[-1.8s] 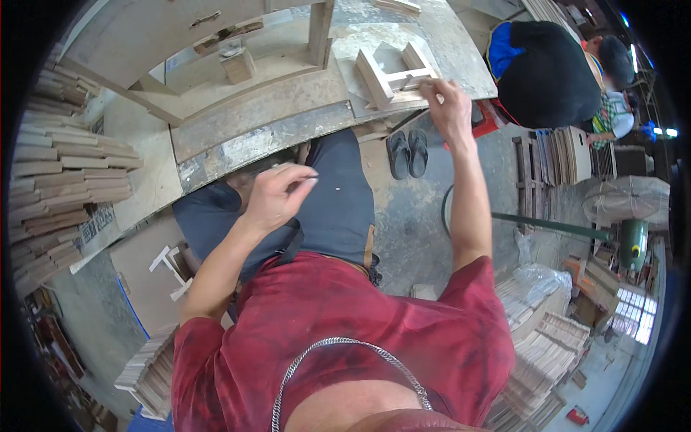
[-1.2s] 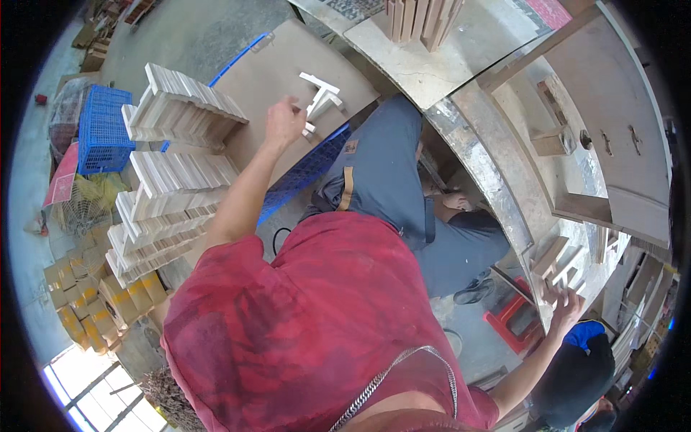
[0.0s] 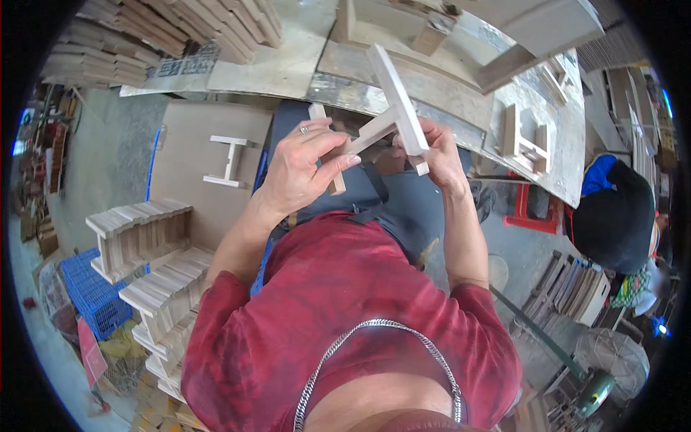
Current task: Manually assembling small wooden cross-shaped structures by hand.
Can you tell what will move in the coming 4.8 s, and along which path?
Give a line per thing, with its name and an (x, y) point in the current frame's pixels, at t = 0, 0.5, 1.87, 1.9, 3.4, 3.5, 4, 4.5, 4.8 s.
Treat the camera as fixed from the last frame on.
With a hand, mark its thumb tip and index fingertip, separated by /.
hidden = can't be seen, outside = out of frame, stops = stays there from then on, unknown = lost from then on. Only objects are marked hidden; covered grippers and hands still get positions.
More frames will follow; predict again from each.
H-shaped wooden piece: (404, 148) (400, 127) (450, 51) (452, 47) (424, 62) (394, 62) (330, 24) (297, 79) (280, 54)
H-shaped wooden piece: (373, 130) (406, 135) (446, 42) (447, 38) (404, 53) (372, 54) (309, 18) (294, 76) (283, 51)
stack of wooden slats: (238, 24) (238, 24) (238, 24) (238, 24) (238, 24) (238, 24) (238, 24) outside outside
left hand: (352, 163)/(346, 145) (388, 156)/(383, 148) (412, 60)/(398, 57) (415, 54)/(401, 51) (390, 52)/(379, 52) (365, 47)/(362, 53) (219, 24)/(189, 30) (274, 43)/(219, 33) (278, 19)/(229, 10)
right hand: (397, 140)/(395, 135) (400, 158)/(402, 143) (445, 73)/(450, 75) (446, 69)/(453, 72) (457, 103)/(453, 86) (468, 108)/(458, 76) (402, 47)/(405, 35) (339, 93)/(345, 88) (321, 76)/(329, 69)

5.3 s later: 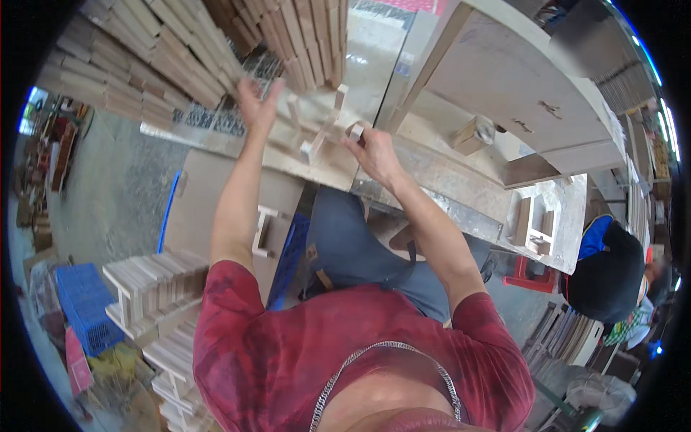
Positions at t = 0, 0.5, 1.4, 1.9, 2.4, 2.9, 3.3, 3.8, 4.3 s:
H-shaped wooden piece: (323, 130) (330, 144) stops
H-shaped wooden piece: (324, 129) (328, 144) stops
H-shaped wooden piece: (538, 231) (538, 231) (529, 221) (529, 235) (402, 229) (421, 237) (426, 224) (474, 165) (474, 134)
H-shaped wooden piece: (262, 231) (262, 231) (241, 235) (246, 226) (428, 332) (453, 283) (459, 260) (488, 180) (476, 134)
left hand: (279, 90)/(243, 78) (265, 239)/(253, 237) (230, 235)/(228, 233) (241, 226)/(236, 224) (376, 287)/(374, 273) (415, 259)/(415, 252) (415, 241)/(416, 233) (451, 175)/(444, 164) (462, 131)/(450, 123)
right hand: (342, 142)/(352, 137) (402, 204)/(409, 180) (536, 236)/(545, 232) (515, 254)/(526, 249) (407, 261)/(407, 246) (420, 265)/(419, 250) (435, 236)/(425, 241) (471, 186)/(475, 186) (479, 142)/(489, 156)

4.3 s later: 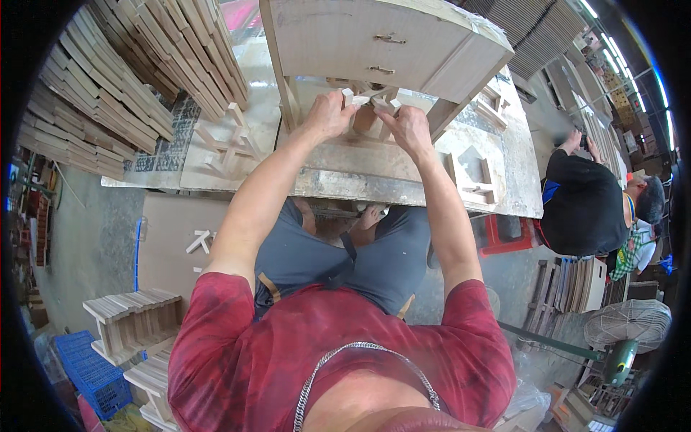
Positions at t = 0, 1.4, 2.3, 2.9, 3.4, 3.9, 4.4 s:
H-shaped wooden piece: (373, 106) (367, 124) (368, 96) (340, 172) (220, 123) (229, 141) (235, 137)
H-shaped wooden piece: (363, 102) (358, 123) (358, 93) (323, 166) (218, 125) (229, 141) (234, 139)
left hand: (357, 106)/(346, 104) (351, 97)/(342, 99) (351, 99)/(344, 93) (298, 146)/(304, 153) (237, 167)/(228, 169) (240, 166)/(225, 171) (229, 165)/(216, 159)
right hand: (377, 111)/(396, 122) (374, 111)/(390, 119) (367, 111)/(384, 116) (378, 183)/(362, 163) (246, 109)/(254, 105) (248, 155)/(259, 135) (333, 181)/(333, 160)

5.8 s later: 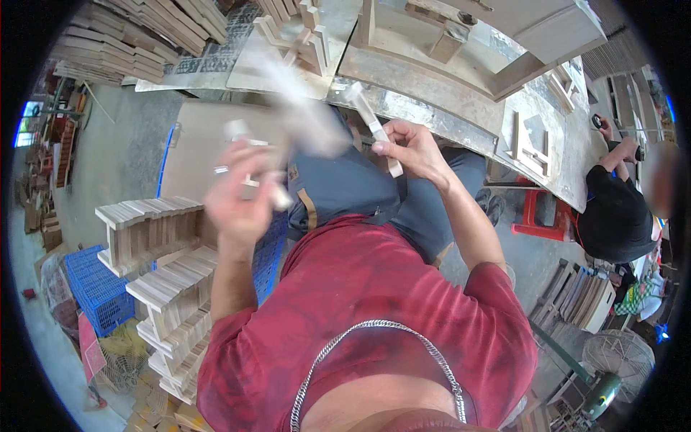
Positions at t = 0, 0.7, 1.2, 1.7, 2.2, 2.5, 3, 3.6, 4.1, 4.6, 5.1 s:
H-shaped wooden piece: (376, 130) (400, 131) (434, 92) (459, 37) (453, 33) (455, 34) (451, 33) (454, 31) (453, 34) (450, 31) (418, 69)
H-shaped wooden piece: (283, 146) (402, 133) (432, 88) (442, 29) (437, 26) (440, 26) (434, 27) (436, 24) (436, 26) (432, 24) (401, 61)
left hand: (265, 170)/(261, 157) (383, 141)/(383, 145) (403, 108)/(403, 93) (434, 39)/(420, 34) (426, 34)/(413, 31) (427, 33)/(415, 28) (425, 35)/(412, 31) (429, 30)/(420, 23) (428, 31)/(417, 24) (427, 32)/(417, 26) (387, 61)/(383, 60)
right hand: (378, 147)/(380, 142) (398, 150)/(396, 145) (434, 126)/(434, 110) (456, 52)/(467, 60) (448, 45)/(459, 55) (448, 47)/(460, 55) (449, 47)/(460, 53) (451, 43)/(462, 51) (450, 45)/(459, 53) (450, 43)/(460, 52) (444, 107)/(441, 89)

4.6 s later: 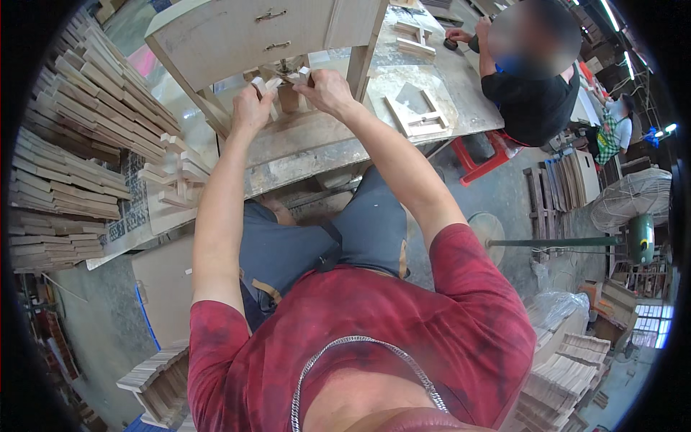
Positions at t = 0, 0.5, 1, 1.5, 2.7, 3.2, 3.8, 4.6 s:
H-shaped wooden piece: (289, 78) (277, 134) (197, 164) (184, 169) (177, 165) stops
H-shaped wooden piece: (272, 83) (260, 138) (192, 171) (183, 171) (177, 168) stops
H-shaped wooden piece: (419, 117) (419, 117) (419, 117) (419, 117) (419, 117) (420, 121) (455, 89) (272, 176)
H-shaped wooden piece: (206, 281) (206, 281) (206, 281) (206, 281) (206, 281) (206, 281) (212, 275) (142, 260)
left hand: (275, 91)/(266, 90) (254, 143)/(252, 143) (189, 200)/(168, 206) (202, 197)/(180, 196) (184, 218)/(160, 226) (216, 289)/(198, 296) (221, 282)/(213, 288) (174, 291)/(165, 282)
right hand: (296, 87)/(310, 88) (318, 149)/(307, 135) (230, 150)/(221, 137) (184, 146)/(209, 145) (441, 128)/(440, 117) (438, 121)/(433, 112) (463, 99)/(460, 99) (297, 190)/(295, 182)

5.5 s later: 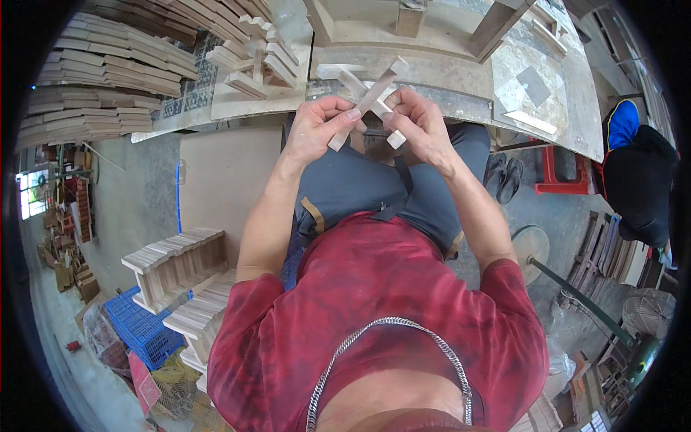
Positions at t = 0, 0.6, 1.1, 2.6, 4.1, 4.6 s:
H-shaped wooden piece: (367, 99) (398, 68) (422, 9) (388, 53) (267, 56) (258, 54)
H-shaped wooden piece: (370, 98) (395, 68) (402, 6) (364, 48) (266, 58) (255, 55)
left hand: (355, 111)/(359, 112) (373, 93)/(370, 83) (395, 18)/(382, 18) (336, 51)/(342, 60) (280, 77)/(242, 80) (270, 85)/(240, 82)
right hand: (387, 118)/(385, 113) (424, 81)/(413, 84) (424, 23)/(441, 28) (449, 72)/(426, 41) (273, 33)/(293, 27) (271, 83)/(283, 43)

